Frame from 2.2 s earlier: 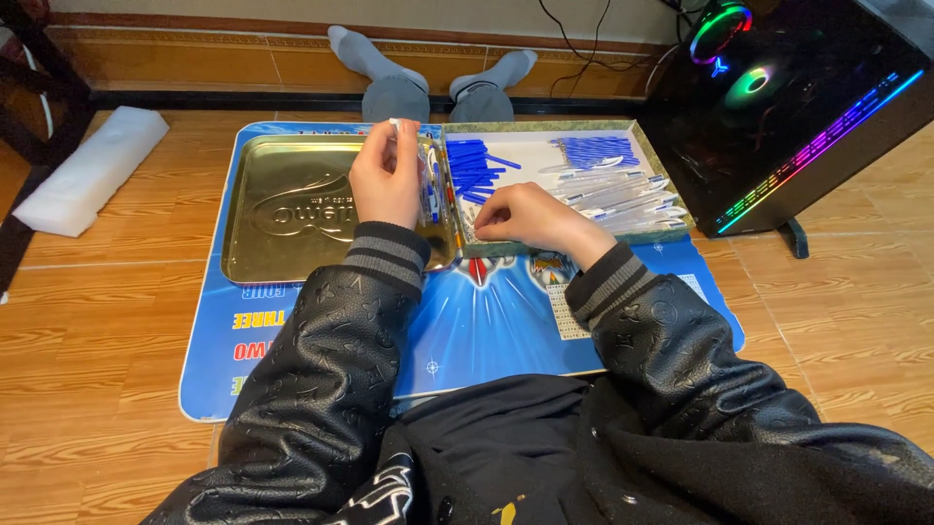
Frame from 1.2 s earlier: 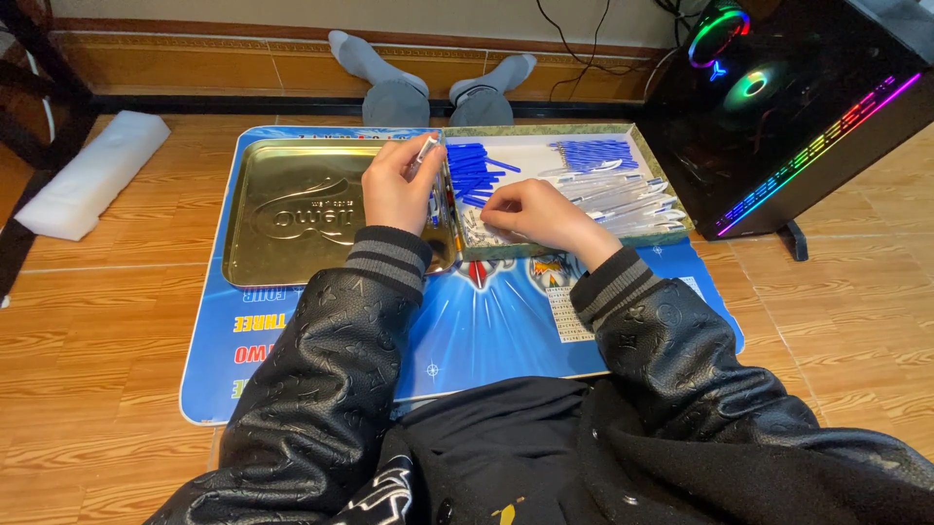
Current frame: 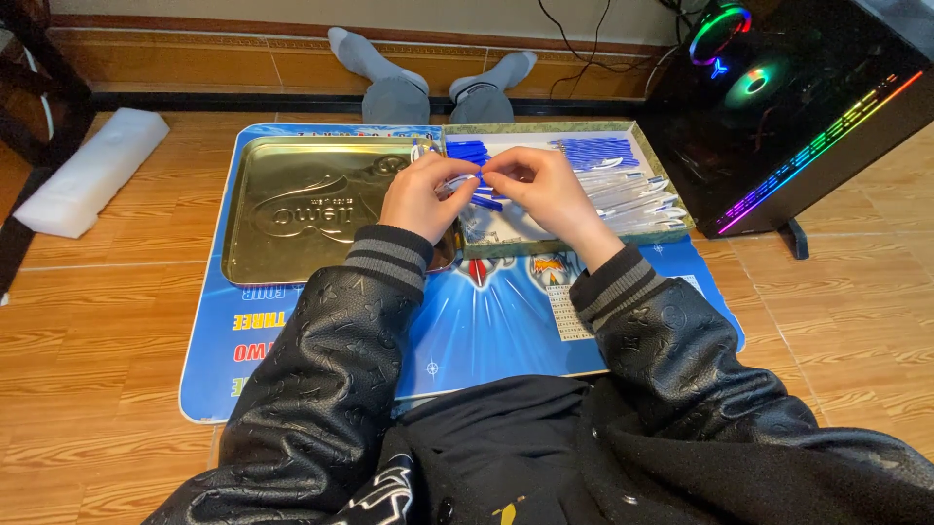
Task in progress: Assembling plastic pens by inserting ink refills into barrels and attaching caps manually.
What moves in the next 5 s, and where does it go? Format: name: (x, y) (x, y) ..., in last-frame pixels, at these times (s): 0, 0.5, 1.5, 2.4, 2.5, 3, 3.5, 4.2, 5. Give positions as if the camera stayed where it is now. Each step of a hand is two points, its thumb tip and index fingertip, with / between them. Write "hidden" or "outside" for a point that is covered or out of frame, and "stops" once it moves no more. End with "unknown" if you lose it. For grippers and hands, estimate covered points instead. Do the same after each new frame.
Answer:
thin blue ink refill: hidden hidden hidden hidden hidden hidden (584, 145) (508, 179) (480, 188)
left hand: (471, 181)/(479, 169) (472, 180)/(477, 159) (472, 182)/(455, 125) (471, 179)/(463, 139) (470, 179)/(465, 140) (469, 179)/(468, 148) (467, 178)/(476, 163) (470, 181)/(473, 173) (475, 197)/(479, 190)
right hand: (490, 180)/(484, 169) (488, 177)/(478, 155) (573, 157)/(579, 149) (581, 156)/(583, 147) (581, 159)/(583, 147) (584, 161)/(588, 159) (569, 152)/(579, 150) (507, 193)/(505, 183) (499, 185)/(493, 184)

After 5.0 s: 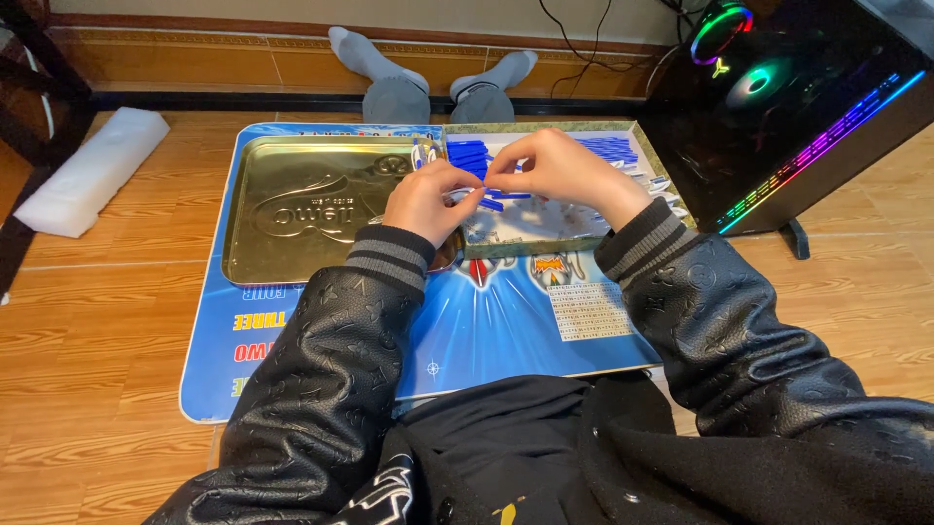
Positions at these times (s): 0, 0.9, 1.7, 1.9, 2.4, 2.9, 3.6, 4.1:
clear pen barrel with white clip: (457, 195) (451, 177) (449, 175) (440, 172) stops
blue plastic pen plunger: hidden hidden (481, 169) (470, 167) (473, 148) (466, 150) (467, 162) (459, 157)
left hand: (475, 195)/(479, 188) (472, 167)/(470, 163) (462, 171)/(466, 160) (454, 165)/(456, 151) (461, 166)/(460, 159) (461, 166)/(460, 158) (463, 168)/(465, 158) (461, 162)/(463, 150)
right hand: (499, 184)/(493, 182) (483, 186)/(478, 170) (487, 177)/(483, 166) (474, 179)/(472, 167) (484, 135)/(475, 133) (481, 141)/(473, 136) (481, 153)/(484, 145) (486, 156)/(480, 151)

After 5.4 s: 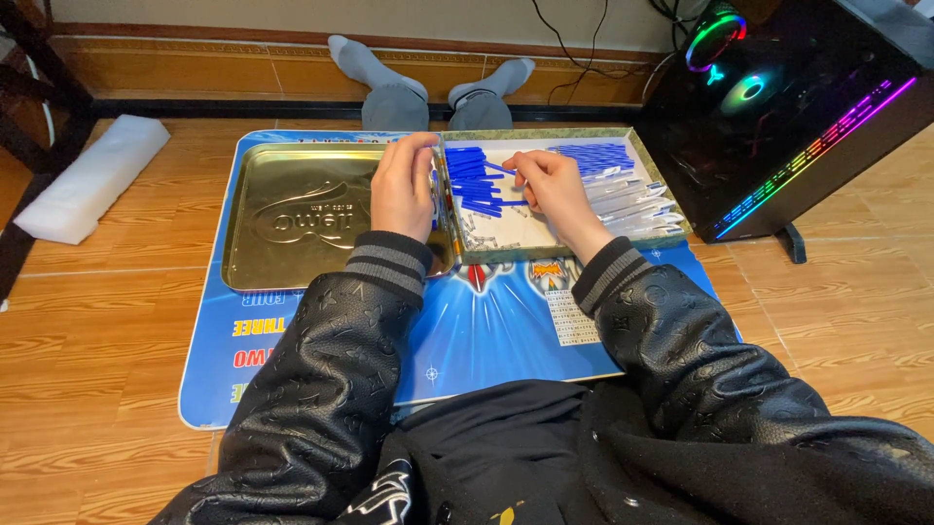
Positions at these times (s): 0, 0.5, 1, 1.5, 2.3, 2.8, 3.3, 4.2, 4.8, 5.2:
clear pen barrel with white clip: (425, 157) (422, 151) (421, 151) (427, 149) (390, 162) (382, 173) (382, 175) (399, 176) (411, 180) (414, 191)
blue plastic pen plunger: hidden (430, 132) (434, 125) (438, 117) (398, 150) hidden hidden hidden hidden hidden
left hand: (426, 148)/(436, 136) (423, 158)/(419, 105) (418, 155)/(435, 125) (440, 147)/(433, 146) (391, 173)/(386, 160) (384, 189)/(380, 185) (384, 206)/(383, 202) (416, 200)/(411, 197) (417, 200)/(415, 200) (419, 199)/(416, 192)
right hand: (517, 156)/(505, 167) (517, 156)/(505, 166) (514, 156)/(502, 170) (514, 155)/(503, 169) (514, 158)/(503, 170) (514, 160)/(503, 171) (513, 159)/(502, 172) (512, 160)/(502, 172) (512, 160)/(499, 172) (540, 193)/(537, 184)

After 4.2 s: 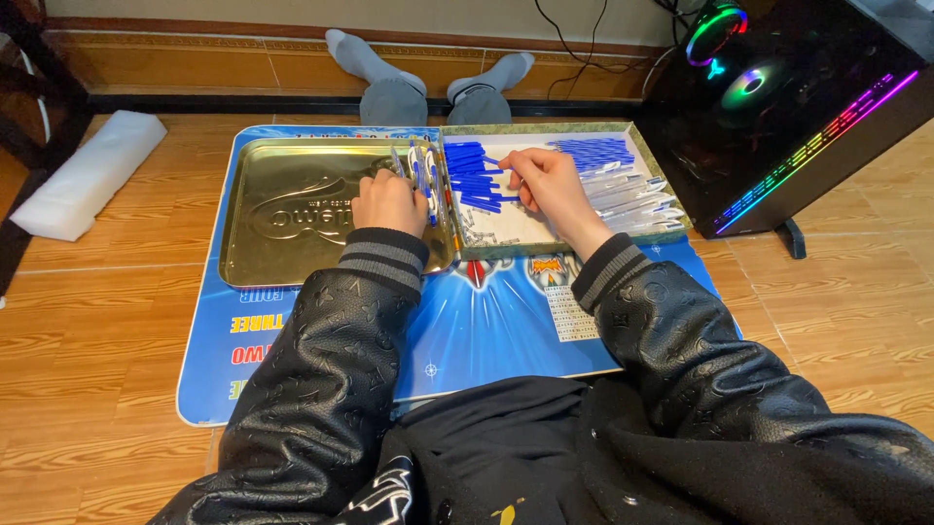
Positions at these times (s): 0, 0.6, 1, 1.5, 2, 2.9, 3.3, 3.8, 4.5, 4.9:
clear pen barrel with white clip: (398, 169) (411, 173) (415, 187) stops
clear pen barrel with white clip: hidden hidden hidden hidden (571, 168) (471, 139) (390, 136) (388, 139) stops
left hand: (416, 195)/(411, 192) (417, 195)/(415, 195) (419, 194)/(416, 186) (419, 194)/(416, 185) (420, 187)/(422, 176) (449, 163)/(448, 145) (406, 131)/(406, 121) (404, 135)/(404, 126) stops
right hand: (512, 154)/(502, 167) (513, 154)/(500, 167) (540, 188)/(538, 178) (546, 202)/(545, 197) (540, 173)/(543, 169) (530, 117)/(521, 110) (518, 205)/(519, 199) (519, 206)/(514, 201) (525, 205)/(516, 201) (533, 209)/(526, 205)

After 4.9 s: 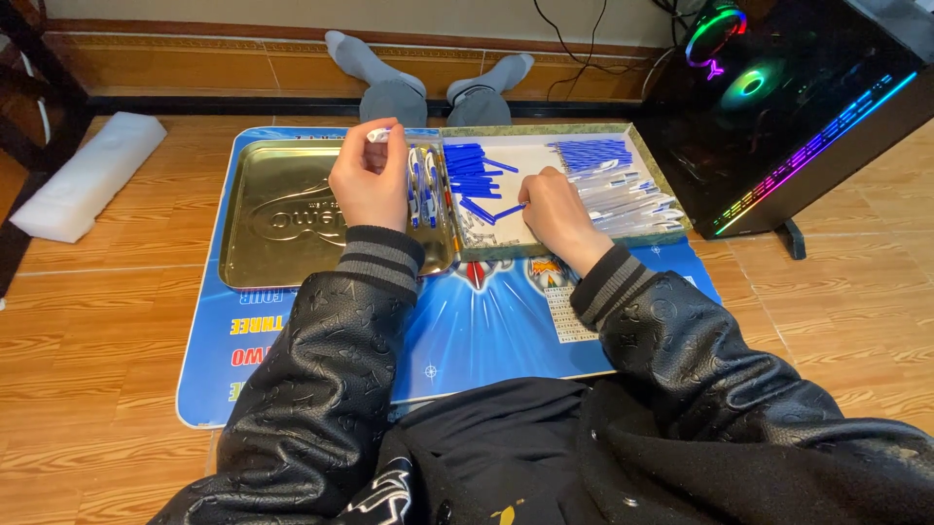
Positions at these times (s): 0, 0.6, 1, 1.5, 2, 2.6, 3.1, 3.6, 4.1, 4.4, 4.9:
clear pen barrel with white clip: (379, 136) (381, 135) (400, 146) (373, 147) (370, 138) (440, 177) (449, 181) stops
blue plastic pen plunger: (509, 211) (523, 227) stops
left hand: (396, 131)/(395, 123) (399, 128)/(398, 127) (392, 122)/(396, 129) (372, 123)/(381, 124) (384, 126)/(391, 120) (462, 166)/(470, 162) (467, 180)/(472, 169) (472, 177)/(471, 167) (474, 182)/(469, 177) (472, 178)/(473, 169) (470, 175)/(471, 170)
right hand: (532, 208)/(525, 203) (540, 210)/(526, 214) (539, 214)/(529, 210) (494, 245)/(480, 236) (485, 243)/(472, 234) (493, 172)/(485, 162) (482, 170)/(476, 160) (480, 164)/(471, 147) (567, 140)/(574, 138) (570, 157)/(573, 150) (574, 158)/(579, 156)

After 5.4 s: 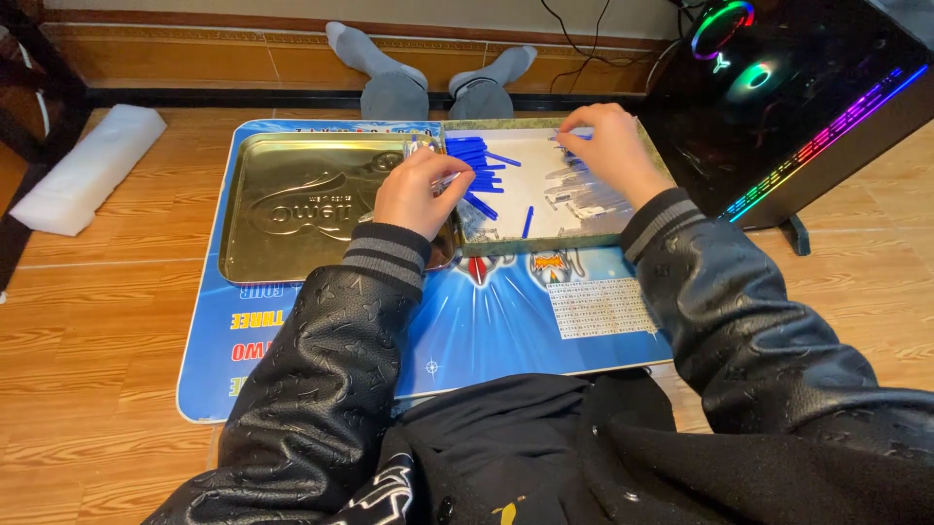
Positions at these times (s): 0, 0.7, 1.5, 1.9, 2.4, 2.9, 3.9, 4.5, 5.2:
thin blue ink refill: (574, 136) (482, 170) (480, 160) hidden hidden hidden hidden hidden hidden
blue plastic pen plunger: hidden hidden hidden hidden hidden (479, 178) (475, 152) (471, 152) (467, 157)
right hand: (563, 140)/(565, 134) (493, 175)/(485, 171) (510, 141)/(498, 131) (492, 171)/(484, 154) (484, 193)/(484, 182) (490, 185)/(488, 177) (489, 142)/(481, 135) (486, 149)/(476, 136) (487, 146)/(490, 135)

